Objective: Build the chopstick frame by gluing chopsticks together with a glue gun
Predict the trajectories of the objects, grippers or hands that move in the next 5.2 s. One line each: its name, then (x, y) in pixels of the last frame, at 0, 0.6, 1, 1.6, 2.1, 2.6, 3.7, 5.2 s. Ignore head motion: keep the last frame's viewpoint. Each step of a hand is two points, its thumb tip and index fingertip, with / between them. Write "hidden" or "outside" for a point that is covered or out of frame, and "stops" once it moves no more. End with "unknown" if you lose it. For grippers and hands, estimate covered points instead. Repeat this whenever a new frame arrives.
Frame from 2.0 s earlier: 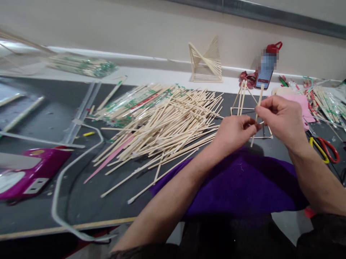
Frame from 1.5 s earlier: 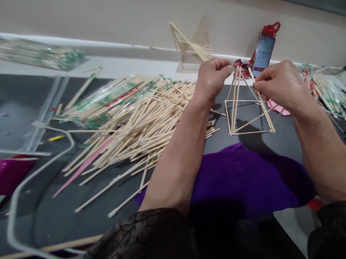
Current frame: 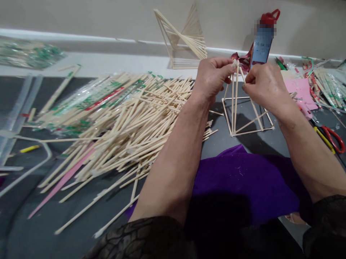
wooden chopstick: (251, 99) (249, 100) (248, 99) (247, 99) (245, 99) (244, 99) (241, 100) hidden
right hand: (243, 83)/(242, 87) (242, 86)/(240, 87) (243, 86)/(238, 84) (241, 85)/(238, 84) (239, 86)/(235, 85) (240, 86)/(238, 86) (239, 85)/(238, 91) unknown

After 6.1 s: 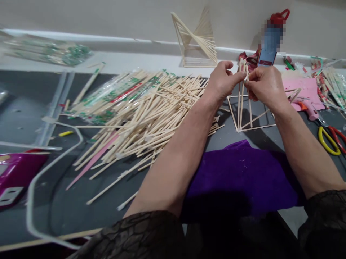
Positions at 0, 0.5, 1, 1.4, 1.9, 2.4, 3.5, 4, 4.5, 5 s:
left hand: (244, 75)/(238, 68) (246, 115)/(246, 114) (250, 115)/(248, 116) (248, 115)/(248, 118) (248, 123)/(247, 122) (248, 125)/(247, 125) (246, 125)/(247, 127) (247, 125)/(247, 126) (245, 124)/(246, 126) (244, 124)/(246, 124)

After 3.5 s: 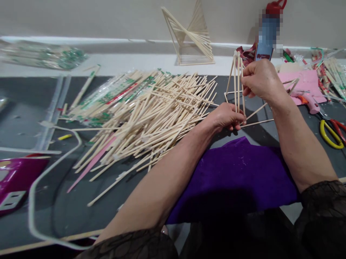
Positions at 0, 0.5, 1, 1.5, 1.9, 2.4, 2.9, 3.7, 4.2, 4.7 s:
right hand: (241, 83)/(241, 85) (240, 83)/(241, 86) (240, 84)/(241, 87) (242, 85)/(241, 86) (243, 85)/(241, 87) (241, 84)/(241, 87) (241, 85)/(241, 87) (244, 73)/(240, 78) (243, 72)/(237, 68) (243, 70)/(238, 66)

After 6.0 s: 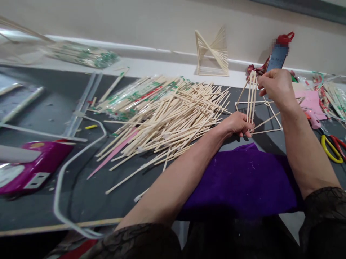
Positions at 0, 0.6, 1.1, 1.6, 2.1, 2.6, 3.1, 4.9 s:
wooden chopstick: (254, 103) (252, 103) (253, 106) (253, 105) (255, 104) (263, 100) (265, 98) (316, 64)
left hand: (254, 129)/(254, 129) (248, 123)/(249, 125) (252, 77)/(252, 77) (253, 77)/(253, 79) (254, 77)/(253, 80) (246, 63)/(246, 65) (260, 61)/(259, 66) unknown
right hand: (259, 80)/(258, 86) (254, 88)/(248, 92) (254, 87)/(248, 91) (252, 84)/(247, 88) (253, 84)/(247, 88) (259, 76)/(256, 85) (259, 71)/(257, 79) (326, 15)/(335, 37)

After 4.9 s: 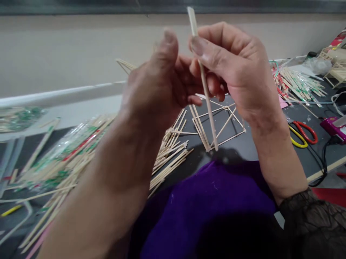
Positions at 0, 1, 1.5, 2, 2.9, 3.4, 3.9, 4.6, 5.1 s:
wooden chopstick: (204, 81) (164, 102) (170, 102) (172, 103) (178, 102) stops
pink glue gun: hidden (272, 107) (281, 69) (224, 72) (200, 88) (199, 88) (198, 89) (193, 80) hidden
right hand: (172, 26)/(195, 51) (273, 109)/(278, 107) (287, 79)/(280, 82) (236, 63)/(230, 51) (210, 92)/(213, 106) (205, 90)/(216, 101) (199, 94)/(213, 98) (206, 86)/(210, 90) (209, 64)/(209, 71)

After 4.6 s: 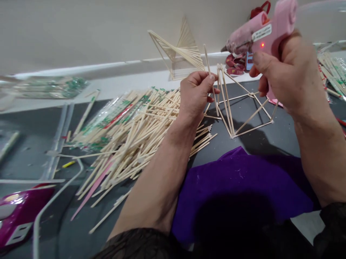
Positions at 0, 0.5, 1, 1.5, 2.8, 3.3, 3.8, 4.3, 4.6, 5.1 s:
wooden chopstick: (211, 81) (214, 78) (219, 82) (219, 82) (234, 87) (245, 95) (251, 88) (253, 84) (247, 98) (241, 99)
pink glue gun: (265, 35) hidden (290, 0) (284, 8) (307, 90) (299, 91) (299, 93) (299, 95) stops
left hand: (216, 77)/(216, 80) (217, 68)/(218, 76) (223, 73)/(223, 78) (224, 73)/(224, 79) (239, 77)/(242, 80) (251, 84)/(251, 89) (254, 79)/(259, 82) (212, 61)/(210, 64) (220, 68)/(215, 63) (224, 72)/(222, 68)
right hand: (254, 58)/(260, 63) (284, 16)/(285, 24) (269, 32)/(271, 52) (263, 34)/(270, 61) (299, 90)/(301, 90) (295, 91)/(312, 89) (260, 91)/(258, 96) (253, 83)/(251, 85) (239, 91)/(245, 94) (235, 91)/(236, 97)

